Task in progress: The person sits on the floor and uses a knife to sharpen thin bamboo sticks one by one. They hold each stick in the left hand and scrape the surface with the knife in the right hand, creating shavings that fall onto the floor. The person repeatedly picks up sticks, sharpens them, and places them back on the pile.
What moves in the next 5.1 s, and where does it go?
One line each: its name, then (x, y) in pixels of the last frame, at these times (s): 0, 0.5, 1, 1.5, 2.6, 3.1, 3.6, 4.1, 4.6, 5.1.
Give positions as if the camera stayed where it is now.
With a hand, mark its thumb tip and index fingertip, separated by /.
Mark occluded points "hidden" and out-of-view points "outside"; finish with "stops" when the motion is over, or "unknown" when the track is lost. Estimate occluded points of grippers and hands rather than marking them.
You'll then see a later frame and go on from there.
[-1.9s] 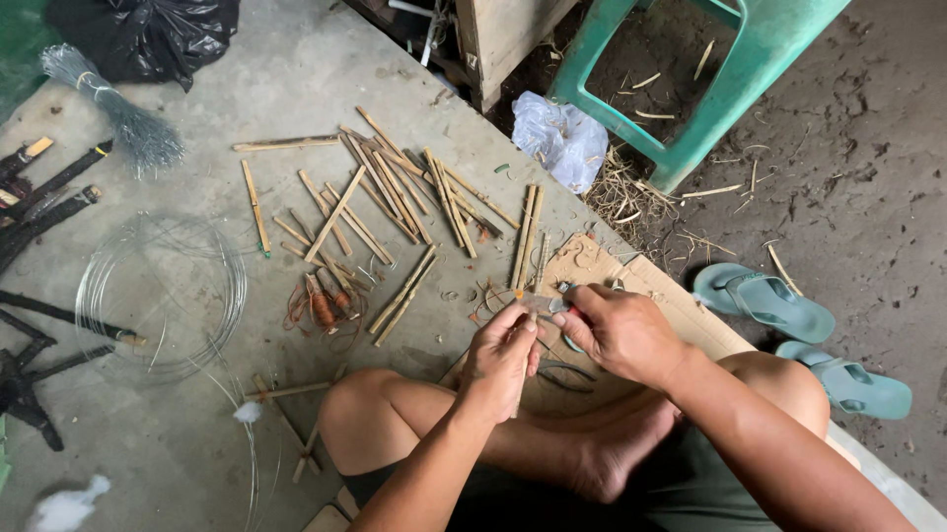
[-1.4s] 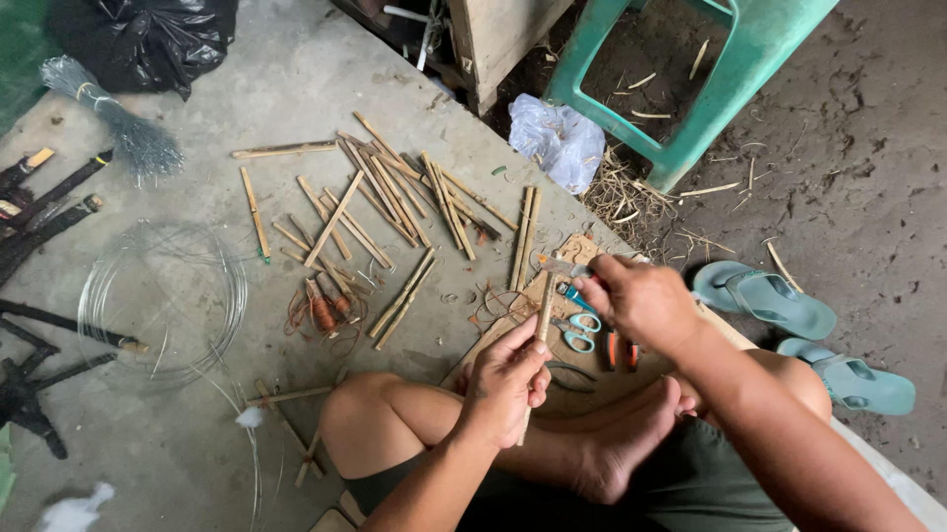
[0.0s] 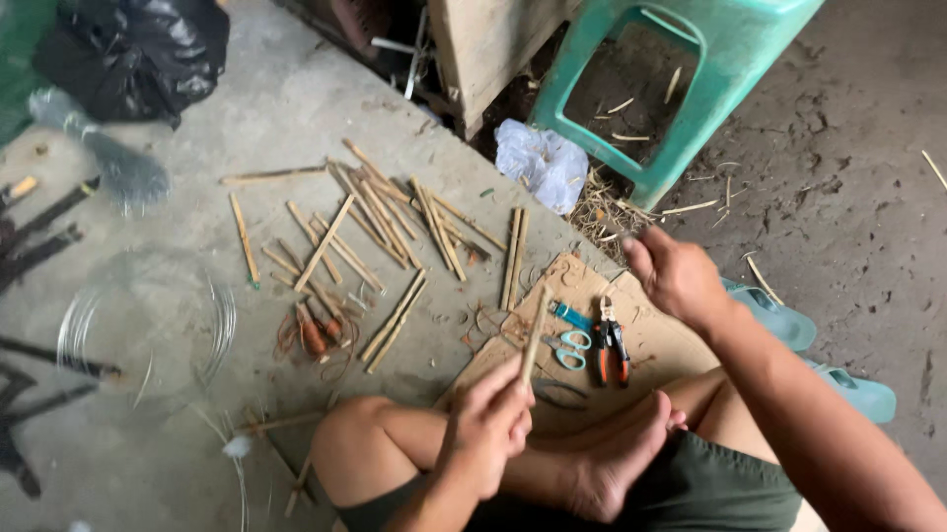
red utility knife: (636, 244) (636, 234) (589, 276) (538, 349) (543, 333) (596, 265) (582, 251) (539, 338) (583, 278) (561, 288)
thin bamboo stick: (531, 347) (567, 374) (542, 381) (521, 320) (521, 313) (521, 320) (540, 333) (517, 320) (523, 320) (526, 331)
left hand: (530, 382)/(539, 350) (539, 404)/(544, 371) (538, 378)/(558, 364) (520, 360)/(526, 368) (509, 366)/(520, 336) (509, 368)/(517, 330) (519, 386)/(538, 350) (507, 372)/(516, 340) (510, 374)/(521, 329) (516, 374)/(527, 335)
right hand: (616, 241)/(636, 247) (623, 243)/(639, 246) (565, 292)/(569, 297) (538, 360)/(551, 346) (543, 344)/(562, 332) (590, 272)/(603, 282) (578, 260)/(595, 270) (536, 351)/(562, 342) (585, 289)/(596, 299) (557, 300)/(578, 300)

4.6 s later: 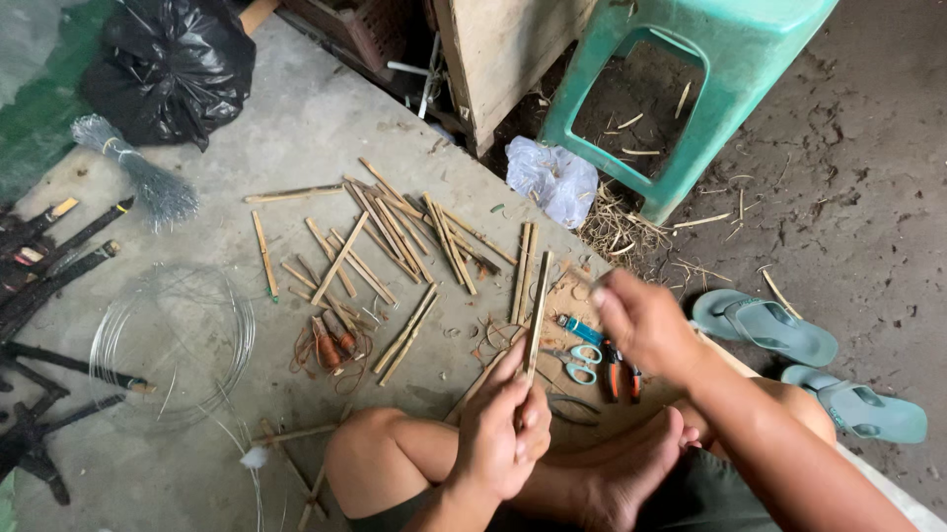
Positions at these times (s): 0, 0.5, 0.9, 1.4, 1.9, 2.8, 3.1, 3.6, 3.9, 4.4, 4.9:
red utility knife: (595, 287) (573, 297) (569, 316) (576, 289) (552, 350) (632, 301) (563, 354) (554, 322) (541, 326) (591, 262) (580, 282)
thin bamboo stick: (534, 328) (538, 339) (530, 322) (535, 346) (526, 326) (527, 334) (467, 292) (498, 303) (517, 312) (534, 343) (542, 361)
left hand: (522, 381)/(533, 337) (528, 381)/(539, 343) (519, 368)/(532, 329) (530, 389)/(540, 354) (519, 359)/(531, 351) (450, 342)/(498, 341) (519, 330)/(518, 304) (500, 358)/(500, 316) (517, 367)/(519, 329) (524, 391)/(541, 352) (534, 404)/(547, 358)
right hand: (596, 298)/(608, 307) (569, 308)/(590, 309) (571, 325)/(587, 327) (580, 287)/(597, 287) (546, 360)/(570, 353) (599, 300)/(598, 305) (542, 350)/(536, 363) (548, 332)/(565, 329) (538, 340)/(564, 332) (584, 272)/(595, 276) (573, 287)/(596, 292)

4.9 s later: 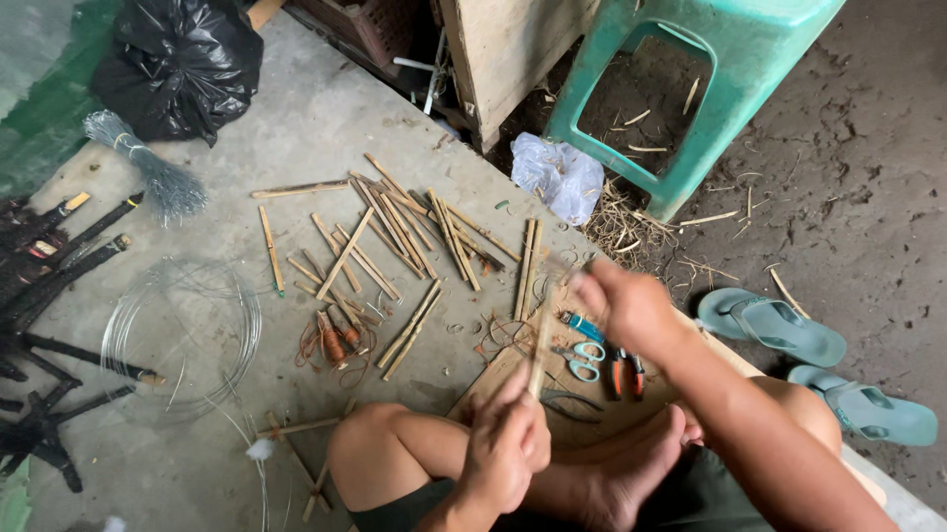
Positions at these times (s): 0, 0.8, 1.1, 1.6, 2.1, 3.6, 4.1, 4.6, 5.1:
red utility knife: (579, 276) (616, 308) (642, 304) (583, 310) (565, 341) (609, 281) (575, 361) (570, 353) (608, 285)
thin bamboo stick: (540, 355) (570, 368) (587, 353) (551, 349) (542, 343) (588, 373) (539, 366) (533, 362) (569, 386)
left hand: (532, 397)/(545, 352) (562, 405)/(567, 409) (571, 405)/(572, 398) (547, 363)/(559, 336) (545, 363)/(554, 361) (573, 403)/(577, 370) (546, 373)/(554, 342) (540, 370)/(545, 373) (568, 407)/(569, 370)
right hand: (571, 281)/(595, 286) (587, 313)/(586, 319) (606, 306)/(618, 313) (585, 321)/(592, 316) (563, 354)/(585, 345) (604, 289)/(624, 292) (570, 373)/(591, 362) (562, 364)/(587, 352) (602, 294)/(620, 304)

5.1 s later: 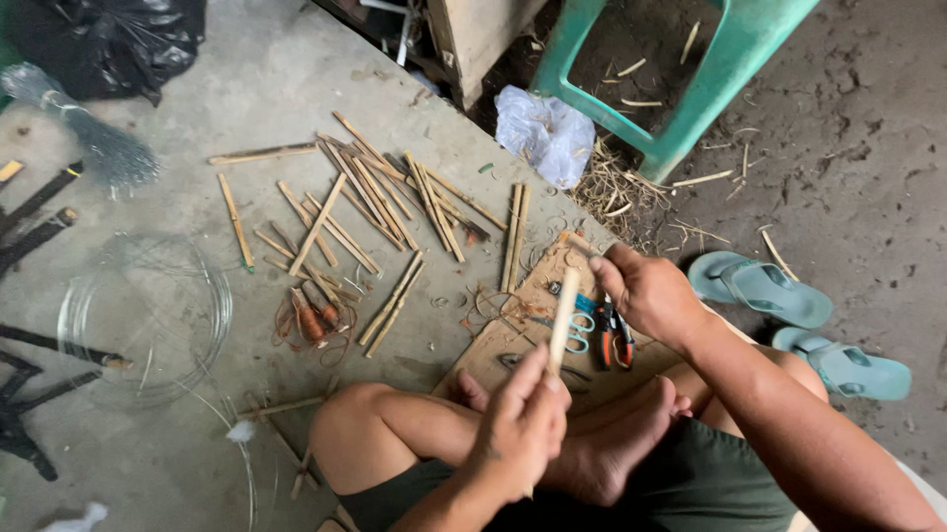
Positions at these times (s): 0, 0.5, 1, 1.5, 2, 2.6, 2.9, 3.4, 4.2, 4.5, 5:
red utility knife: (598, 257) (561, 327) (571, 305) (570, 293) (569, 283) (550, 332) (586, 270) (602, 278) (663, 248) (653, 255) (644, 301)
thin bamboo stick: (555, 362) (529, 342) (535, 356) (524, 352) (519, 357) (523, 353) (559, 355) (546, 321) (585, 322) (580, 326) (485, 264)
left hand: (553, 383)/(555, 345) (538, 343)/(552, 347) (541, 361)/(550, 329) (532, 353)/(538, 316) (533, 362)/(540, 341) (528, 347)/(538, 339) (555, 388)/(563, 353) (541, 356)/(538, 335) (554, 390)/(552, 401) (558, 397)/(537, 410) (486, 294)/(484, 292)
right hand: (591, 267)/(609, 276) (551, 341)/(578, 329) (563, 322)/(593, 314) (560, 307)/(589, 301) (563, 291)/(586, 281) (544, 348)/(571, 332) (581, 274)/(601, 276) (573, 281)/(574, 281) (628, 244)/(629, 253) (622, 256)/(618, 262) (623, 291)/(612, 291)

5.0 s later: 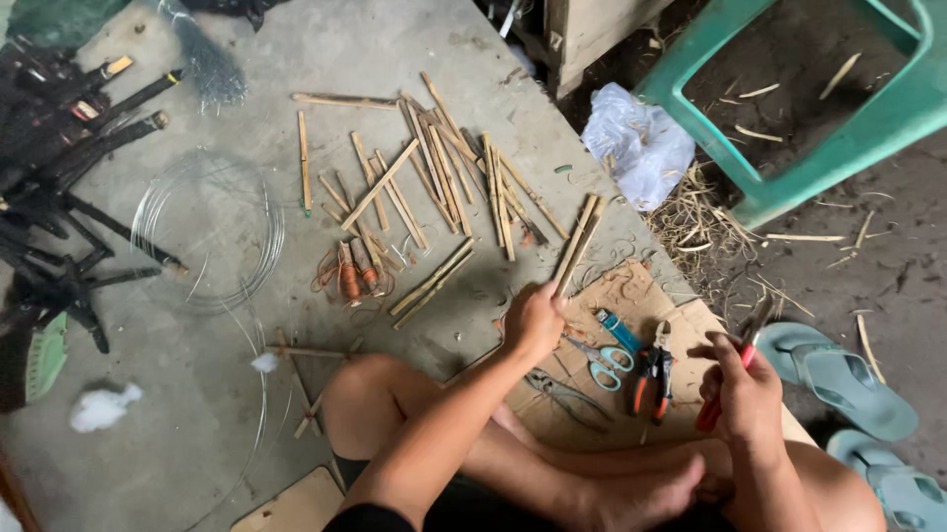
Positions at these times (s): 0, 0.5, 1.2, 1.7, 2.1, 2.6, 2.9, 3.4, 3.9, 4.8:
red utility knife: (744, 356) (738, 323) (718, 322) (710, 322) (710, 323) (711, 324) (712, 327) (715, 331) (713, 330) (709, 324)
thin bamboo stick: (565, 269) (616, 231) (625, 252) stops
thin bamboo stick: (502, 204) (502, 204) (502, 204) (484, 185) (501, 199) (505, 199) (503, 209) (503, 209) (503, 209) (500, 197)
thin bamboo stick: (491, 192) (491, 192) (491, 192) (483, 183) (496, 199) (510, 204) (478, 218) (453, 273) (472, 277) (461, 290)
left hand: (560, 299)/(557, 295) (592, 276)/(575, 261) (578, 239)/(536, 227) (491, 215)/(484, 220) (492, 217)/(495, 210) (498, 218)/(513, 212) (471, 221)/(480, 221) (446, 284)/(446, 279) (471, 267)/(460, 267) (510, 243)/(505, 243)
right hand: (719, 338)/(707, 333) (716, 314)/(704, 313) (696, 317)/(687, 315) (690, 321)/(680, 318) (690, 319)/(680, 316) (690, 319)/(681, 318) (690, 323)/(679, 323) (694, 325)/(685, 325) (691, 324)/(682, 323) (687, 319)/(677, 323)

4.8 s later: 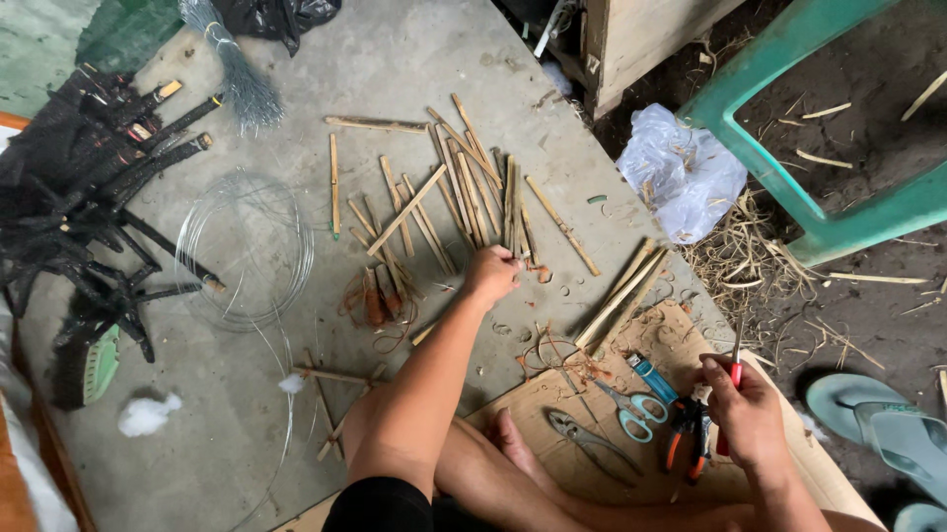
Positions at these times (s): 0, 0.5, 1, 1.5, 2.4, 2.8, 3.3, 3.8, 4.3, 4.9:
red utility knife: (735, 374) (736, 373) (738, 367) (735, 370) (734, 347) (710, 370) (632, 427) (657, 405) (814, 395) (643, 431)
thin bamboo stick: (515, 211) (519, 210) (518, 199) (511, 203) (625, 276) (647, 371) (617, 375) (613, 364) (663, 415) (614, 384)
left hand: (525, 260)/(521, 259) (527, 260)/(524, 259) (538, 243)/(531, 242) (510, 244)/(507, 248) (608, 351)/(618, 337) (613, 423)/(639, 405) (592, 398)/(606, 407) (590, 420)/(620, 372) (621, 470)/(633, 418) (594, 418)/(623, 364)
right hand: (709, 366)/(698, 368) (709, 366)/(698, 368) (715, 360)/(703, 366) (709, 363)/(699, 367) (706, 333)/(687, 321) (655, 350)/(665, 362) (631, 451)/(635, 407) (657, 422)/(666, 401) (756, 387)/(746, 354) (630, 447)/(668, 442)

